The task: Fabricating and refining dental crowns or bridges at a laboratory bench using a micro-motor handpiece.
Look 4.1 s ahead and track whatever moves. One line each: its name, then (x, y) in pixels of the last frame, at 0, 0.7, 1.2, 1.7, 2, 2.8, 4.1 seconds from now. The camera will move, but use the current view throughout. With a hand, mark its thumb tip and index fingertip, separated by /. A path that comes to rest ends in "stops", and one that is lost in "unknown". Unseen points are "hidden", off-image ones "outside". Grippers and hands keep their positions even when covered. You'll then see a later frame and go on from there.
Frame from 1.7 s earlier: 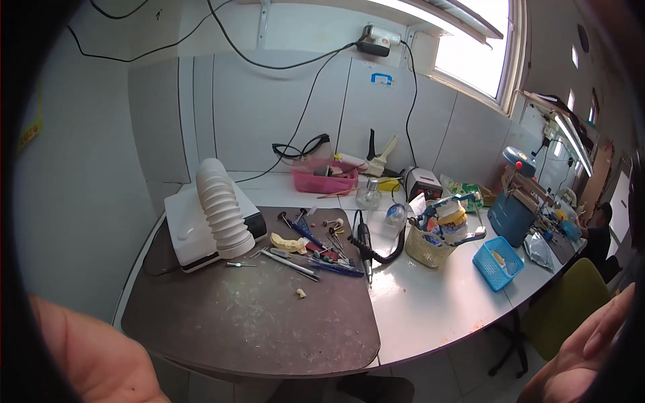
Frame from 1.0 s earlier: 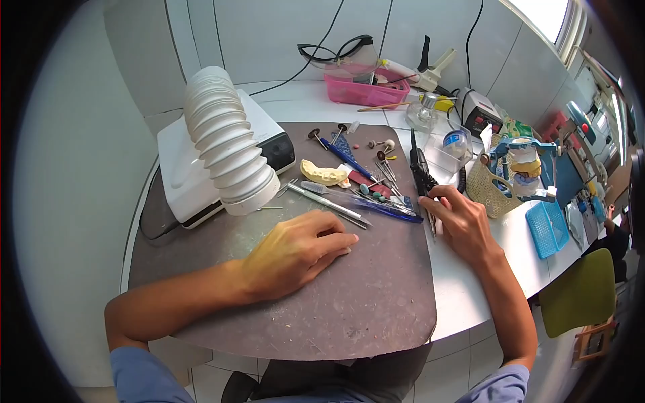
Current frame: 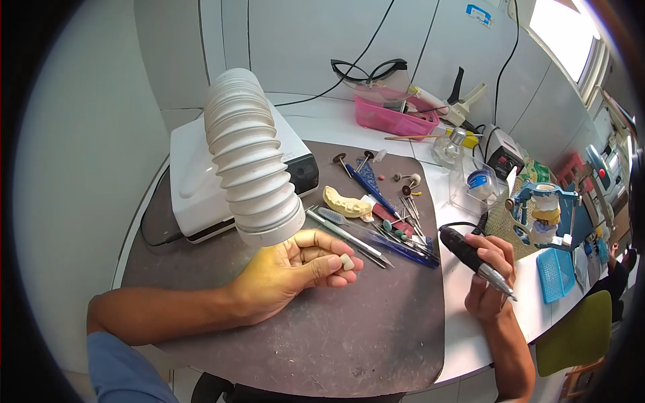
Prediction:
black and silver micro-motor handpiece: (474, 261) (486, 225) (417, 257) (402, 263) (404, 262) (421, 253) (417, 249)
left hand: (340, 260)/(349, 252) (340, 263)/(345, 254) (340, 274)/(344, 257) (334, 259)/(339, 248) (335, 256)/(341, 249) (337, 261)/(347, 256) (341, 262)/(346, 252)
right hand: (476, 267)/(486, 249) (491, 261)/(486, 200) (395, 274)/(415, 248) (389, 279)/(410, 254) (389, 280)/(411, 257) (411, 265)/(423, 241) (409, 261)/(423, 232)

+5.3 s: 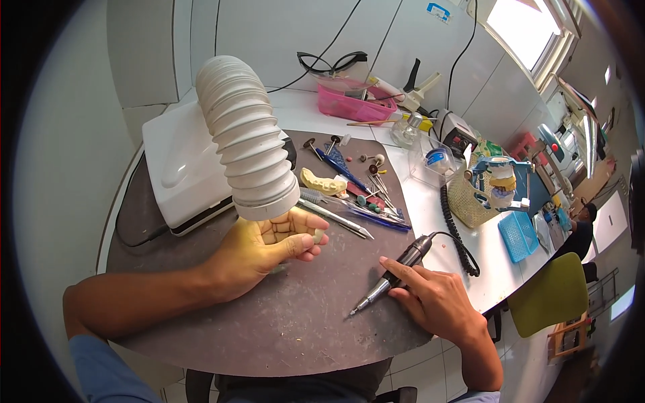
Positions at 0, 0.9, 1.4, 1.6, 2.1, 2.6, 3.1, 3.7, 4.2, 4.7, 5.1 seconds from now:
black and silver micro-motor handpiece: (397, 270) (396, 273) (405, 273) (430, 266) (453, 239) (363, 224) (400, 251) (443, 231) (420, 235) (407, 212) (407, 212)
blue mechanical pencil: (344, 171) (344, 171) (344, 171) (344, 171) (344, 171) (344, 171) (344, 171) (344, 171) (344, 171) (333, 160) (396, 165)
left hand: (315, 240)/(323, 224) (315, 235)/(323, 221) (317, 235)/(327, 225) (321, 235)/(328, 224) (315, 243)/(321, 231) (309, 236)/(311, 227) (303, 235)/(306, 226) (304, 234)/(308, 228) (315, 231)/(321, 225) (308, 234)/(317, 224) (310, 240)/(315, 235)
right hand: (393, 295)/(388, 260) (394, 298)/(394, 265) (393, 281)/(405, 268) (415, 287)/(427, 258) (468, 239)/(447, 259) (352, 239)/(349, 190) (361, 267)/(365, 241) (433, 245)/(438, 223) (420, 208)/(426, 197) (354, 174)/(348, 156) (393, 185)/(425, 119)

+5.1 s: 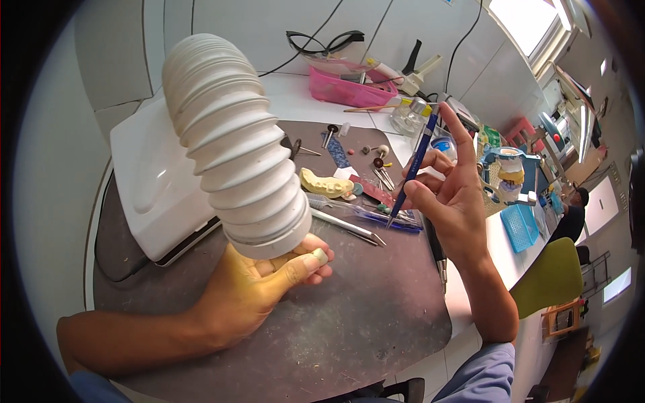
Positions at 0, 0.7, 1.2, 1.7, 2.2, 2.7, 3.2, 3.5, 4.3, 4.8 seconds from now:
small ivory dental bridge: (321, 257) (318, 276) (317, 275) (323, 277) (329, 278) stops
blue mechanical pencil: (414, 166) (422, 186) (430, 187) (443, 186) (400, 286) (397, 299) (395, 299) (392, 303) stops
left hand: (321, 260)/(324, 251) (315, 278)/(316, 266) (312, 277)/(314, 266) (314, 274)/(320, 266) (321, 279)/(326, 273) stops
right hand: (409, 187)/(441, 111) (417, 196)/(448, 139) (427, 194)/(455, 138) (438, 194)/(466, 143) (371, 297)/(382, 264) (357, 297)/(376, 284) (365, 297)/(377, 282) (365, 300)/(375, 286) (354, 310)/(368, 292) (357, 308)/(369, 289)

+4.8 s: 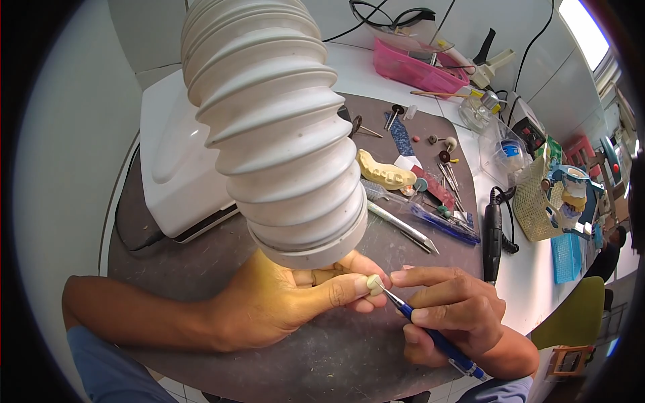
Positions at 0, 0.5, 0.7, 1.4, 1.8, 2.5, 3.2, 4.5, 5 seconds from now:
blue mechanical pencil: (434, 334) (431, 310) (430, 307) (459, 307) (450, 321) (443, 329) (442, 328) (436, 330) (444, 326)
left hand: (364, 284)/(371, 278) (368, 289)/(370, 274) (366, 292)/(370, 275) (363, 292)/(375, 265) (358, 293)/(369, 265) (360, 294)/(367, 267) (358, 290)/(367, 265) (361, 305)/(363, 280) (360, 283)/(370, 259)
right hand: (392, 324)/(413, 310) (380, 299)/(404, 272) (385, 292)/(407, 266) (417, 292)/(430, 271) (415, 310)/(435, 290) (401, 311)/(426, 304) (398, 317)/(423, 306) (396, 311)/(418, 306) (403, 315)/(434, 293)

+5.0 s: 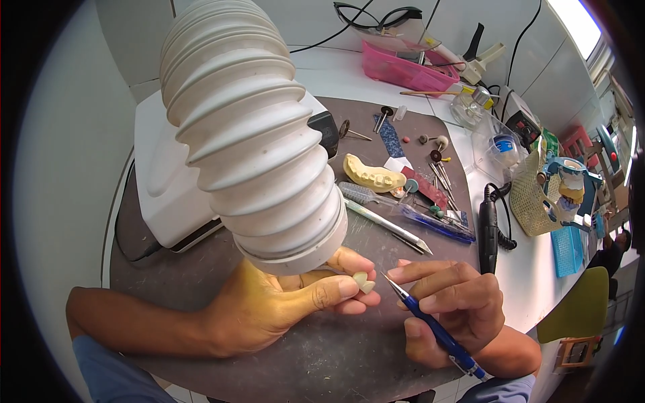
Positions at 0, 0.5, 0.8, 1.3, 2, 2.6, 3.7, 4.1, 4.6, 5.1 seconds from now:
small ivory dental bridge: (364, 282) (365, 284) (365, 286) (364, 286) (368, 295) (376, 300) (368, 292) stops
blue mechanical pencil: (436, 328) (430, 333) (428, 334) (424, 336) (420, 314) (422, 314) (434, 337) stops
left hand: (351, 288)/(361, 264) (354, 296)/(359, 268) (354, 299)/(360, 271) (355, 300)/(360, 274) (359, 304)/(360, 282) (365, 295)/(372, 280) unknown
right hand: (396, 318)/(425, 295) (387, 319)/(410, 308) (384, 320)/(408, 306) (386, 320)/(405, 307) (373, 302)/(387, 282) (382, 298)/(391, 281) (394, 322)/(412, 313) (395, 324)/(412, 313) stops

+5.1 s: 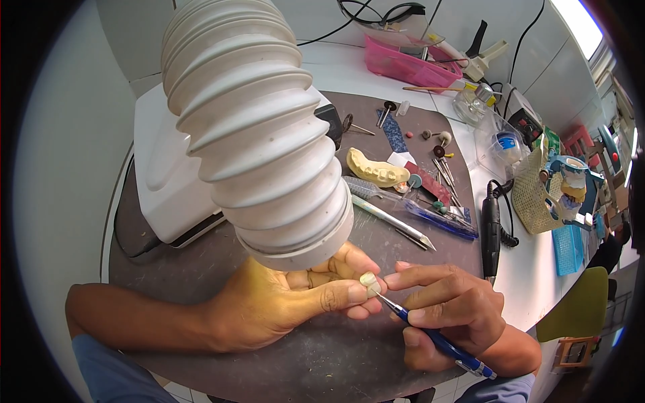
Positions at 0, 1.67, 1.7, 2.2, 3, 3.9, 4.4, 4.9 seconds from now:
small ivory dental bridge: (370, 284) (374, 277) (372, 275) (369, 271) (361, 271) (336, 274) hidden hidden
black and silver micro-motor handpiece: (491, 238) (491, 238) (491, 238) (491, 238) (557, 240) (460, 295) (429, 314) (433, 318)
blue mechanical pencil: (436, 337) (479, 293) (484, 279) (398, 277) stops
left hand: (359, 291)/(367, 268) (359, 279)/(375, 259) (359, 278)/(374, 257) (360, 279)/(375, 255) (356, 278)/(371, 257) (332, 274)/(341, 258) (334, 267)/(340, 255) (337, 276)/(344, 269)
right hand: (396, 324)/(413, 312) (425, 288)/(448, 262) (434, 269)/(455, 243) (430, 247)/(467, 255) (567, 227)/(539, 246) (398, 260)/(425, 223) (359, 292)/(388, 258) (372, 306)/(401, 269)

